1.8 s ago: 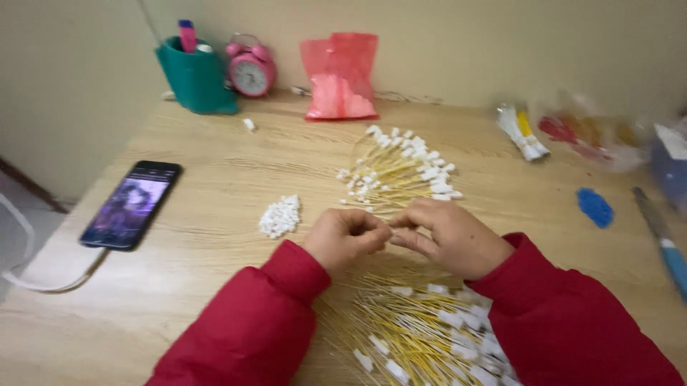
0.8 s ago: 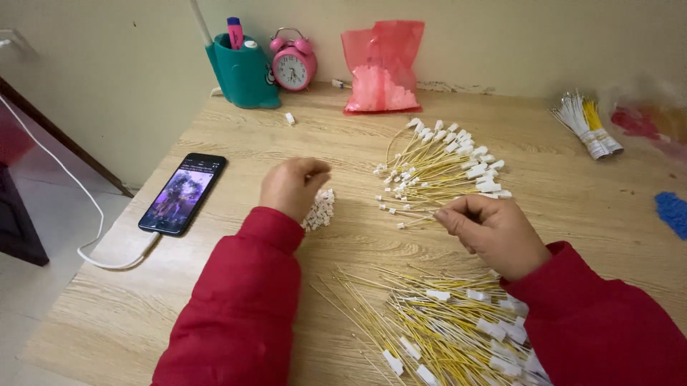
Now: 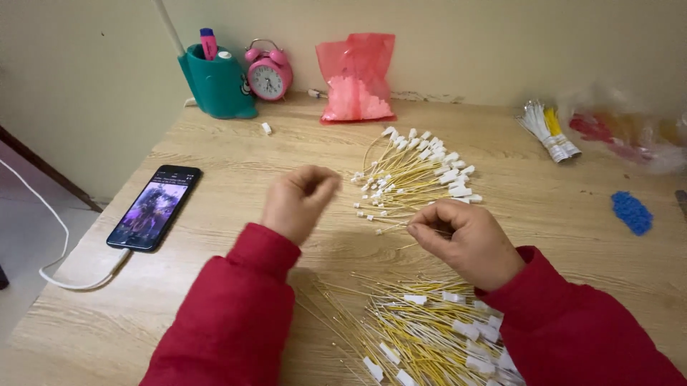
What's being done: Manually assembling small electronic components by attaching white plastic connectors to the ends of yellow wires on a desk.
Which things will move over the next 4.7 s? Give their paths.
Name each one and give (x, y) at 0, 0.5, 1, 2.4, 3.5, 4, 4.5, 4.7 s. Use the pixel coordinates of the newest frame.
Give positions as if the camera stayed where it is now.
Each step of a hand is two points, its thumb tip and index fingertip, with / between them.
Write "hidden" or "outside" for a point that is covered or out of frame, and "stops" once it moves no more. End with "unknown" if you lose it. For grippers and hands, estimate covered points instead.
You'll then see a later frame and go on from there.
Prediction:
yellow and white wire pair with white plug: (412, 236) (410, 225) (412, 230) (408, 219) (407, 219) (404, 217) (421, 237) (421, 237)
small white connector: (338, 178) (394, 216) (398, 220) (395, 218) (397, 220) (393, 216) hidden hidden
left hand: (337, 184)/(340, 177) (390, 213)/(395, 211) (390, 216)/(399, 215) (388, 214)/(388, 205) (389, 217)/(388, 207) (389, 212)/(383, 198) (377, 210)/(375, 194) (385, 216)/(386, 201)
right hand: (414, 235)/(409, 228) (417, 223)/(413, 227) (421, 219)/(417, 225) (413, 223)/(415, 227) (415, 223)/(421, 230) (412, 220)/(413, 223) (462, 270)/(461, 265) (421, 301)/(422, 289)

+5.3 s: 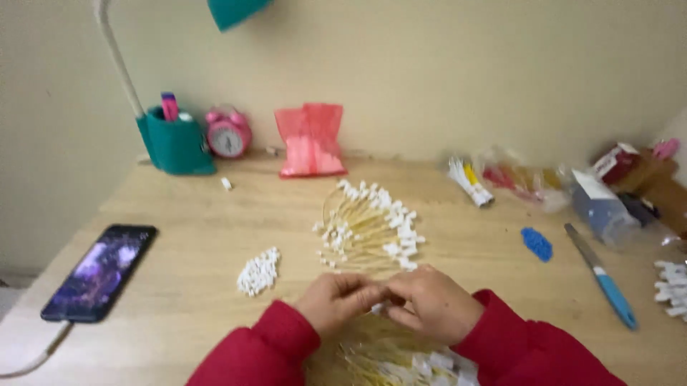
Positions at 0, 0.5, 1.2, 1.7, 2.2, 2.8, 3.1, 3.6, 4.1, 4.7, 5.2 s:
yellow and white wire pair with white plug: (376, 306) (374, 286) (374, 266) (371, 266) (370, 266) (372, 268) (369, 257) (347, 265) (356, 269) (374, 257) (373, 261)
left hand: (378, 292)/(383, 292) (371, 290)/(368, 299) (336, 276)/(336, 282) (331, 278)/(334, 275) (333, 274)/(336, 272) (334, 273)/(336, 270) (338, 269)/(341, 267) (344, 275)/(349, 269) (350, 276)/(353, 270) (278, 244)/(272, 244) (274, 255)/(273, 254)
right hand: (381, 310)/(391, 309) (389, 282)/(386, 281) (416, 255)/(412, 256) (421, 257)/(415, 256) (416, 263)/(411, 264) (421, 260)/(412, 258) (413, 260)/(407, 245) (353, 262)/(343, 262) (361, 269)/(356, 271) (378, 253)/(379, 264) (378, 258)/(375, 261)

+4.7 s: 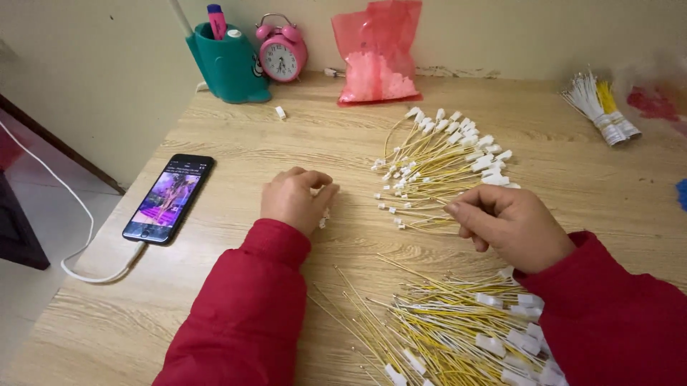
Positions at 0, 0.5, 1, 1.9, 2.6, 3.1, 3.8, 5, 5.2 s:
yellow and white wire pair with white plug: (447, 212) (449, 221) (454, 223) (453, 225) (458, 223) (458, 227) (437, 230) (442, 224) (444, 223)
small white connector: hidden hidden (384, 199) (415, 211) (417, 214) (416, 216) (413, 211) (417, 216) (418, 216)
left hand: (333, 187)/(327, 185) (329, 198)/(328, 196) (380, 201)/(377, 191) (413, 211)/(417, 202) (412, 214)/(418, 205) (415, 218)/(419, 210) (407, 213)/(410, 204) (411, 218)/(411, 206) (414, 219)/(411, 205)
right hand: (452, 209)/(452, 221) (452, 215)/(448, 217) (444, 220)/(438, 214) (443, 217)/(443, 217) (441, 217)/(442, 221) (433, 220)/(435, 224) (431, 235)/(424, 237) (436, 215)/(439, 227) (437, 215)/(438, 226)

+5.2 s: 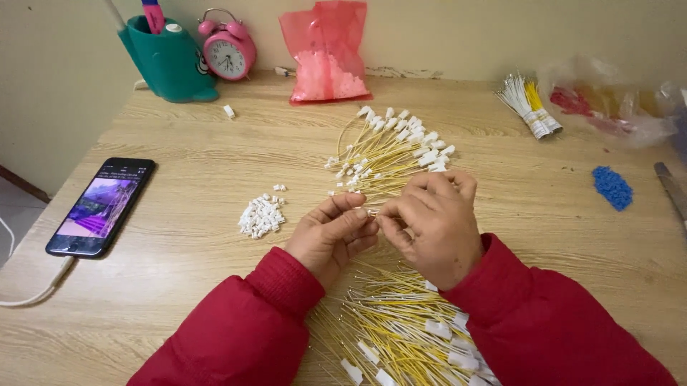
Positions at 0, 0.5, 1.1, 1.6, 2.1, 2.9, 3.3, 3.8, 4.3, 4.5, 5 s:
yellow and white wire pair with white plug: (378, 213) (397, 222) (380, 235) (380, 235) (380, 235) (380, 235) (380, 235) (380, 235) hidden hidden hidden
yellow and white wire pair with white plug: (408, 282) (408, 282) (401, 284) (416, 264) (415, 260) (386, 234) (387, 224) (391, 220) stops
small white connector: (369, 211) (357, 207) (355, 214) (353, 220) (353, 220) (353, 220) (353, 220) (353, 220) hidden hidden hidden
small white connector: hidden hidden hidden hidden hidden hidden hidden hidden (360, 199) (374, 209) (378, 213)
left hand: (365, 214)/(363, 201) (351, 202)/(347, 191) (373, 222)/(377, 207) (402, 254)/(407, 245) (402, 260)/(405, 256) (383, 241)/(384, 235) (289, 183)/(288, 174) (282, 189)/(283, 186) (352, 197)/(362, 189) (368, 210)/(376, 202) (373, 216)/(379, 206)
right hand: (384, 209)/(385, 219) (415, 224)/(418, 218) (428, 293)/(436, 281) (432, 274)/(438, 262) (436, 267)/(436, 259) (389, 238)/(388, 237) (394, 229)/(391, 227) (393, 224)/(390, 221) (400, 216)/(396, 211) stops

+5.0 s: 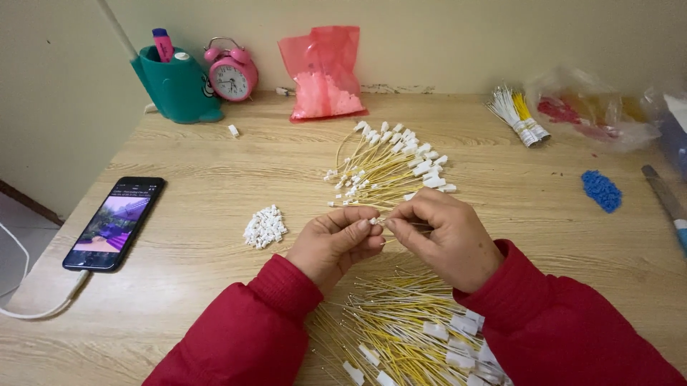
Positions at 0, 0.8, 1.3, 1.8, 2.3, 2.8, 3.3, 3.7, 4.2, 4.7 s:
left hand: (368, 223)/(374, 214) (373, 227)/(378, 218) (373, 229)/(379, 220) (373, 231)/(374, 212) (377, 236)/(377, 213) (374, 232)/(371, 210) (362, 221)/(360, 205) (367, 223)/(364, 206) (369, 227)/(367, 208) (371, 231)/(369, 211)
right hand: (394, 222)/(389, 222) (393, 225)/(393, 230) (395, 225)/(396, 231) (394, 227)/(394, 233) (391, 230)/(393, 237) (389, 229)/(388, 230) (383, 238)/(380, 241) (391, 227)/(392, 231) (393, 226)/(398, 236) (391, 229)/(398, 240)

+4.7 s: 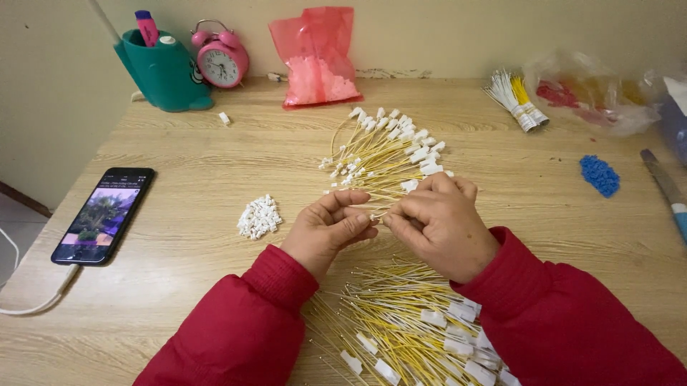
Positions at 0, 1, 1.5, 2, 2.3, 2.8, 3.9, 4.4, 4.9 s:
small white connector: (374, 217) (374, 219) (351, 219) (351, 219) (351, 219) (351, 219) (351, 219) hidden hidden
large pile of yellow wires with one plug: (407, 316) (407, 316) (407, 316) (407, 316) (407, 316) (407, 316) (409, 336) (414, 303) (414, 303)
fan of yellow wires with connectors on both ends: (385, 153) (385, 153) (385, 153) (385, 153) (385, 153) (385, 153) (385, 153) (367, 139) (363, 129)
left hand: (368, 219)/(366, 199) (373, 222)/(369, 199) (338, 192)/(328, 180) (347, 202)/(347, 185) (353, 206)/(357, 186) (342, 187)/(345, 163) (294, 304)/(289, 302) (291, 303)/(288, 302) (291, 314)/(289, 297)
right hand: (388, 217)/(395, 228) (383, 219)/(389, 230) (424, 230)/(424, 230) (428, 262)/(433, 253) (444, 253)/(447, 241) (444, 244)/(447, 227) (441, 383)/(417, 302) (369, 199)/(348, 185) (409, 200)/(388, 172)

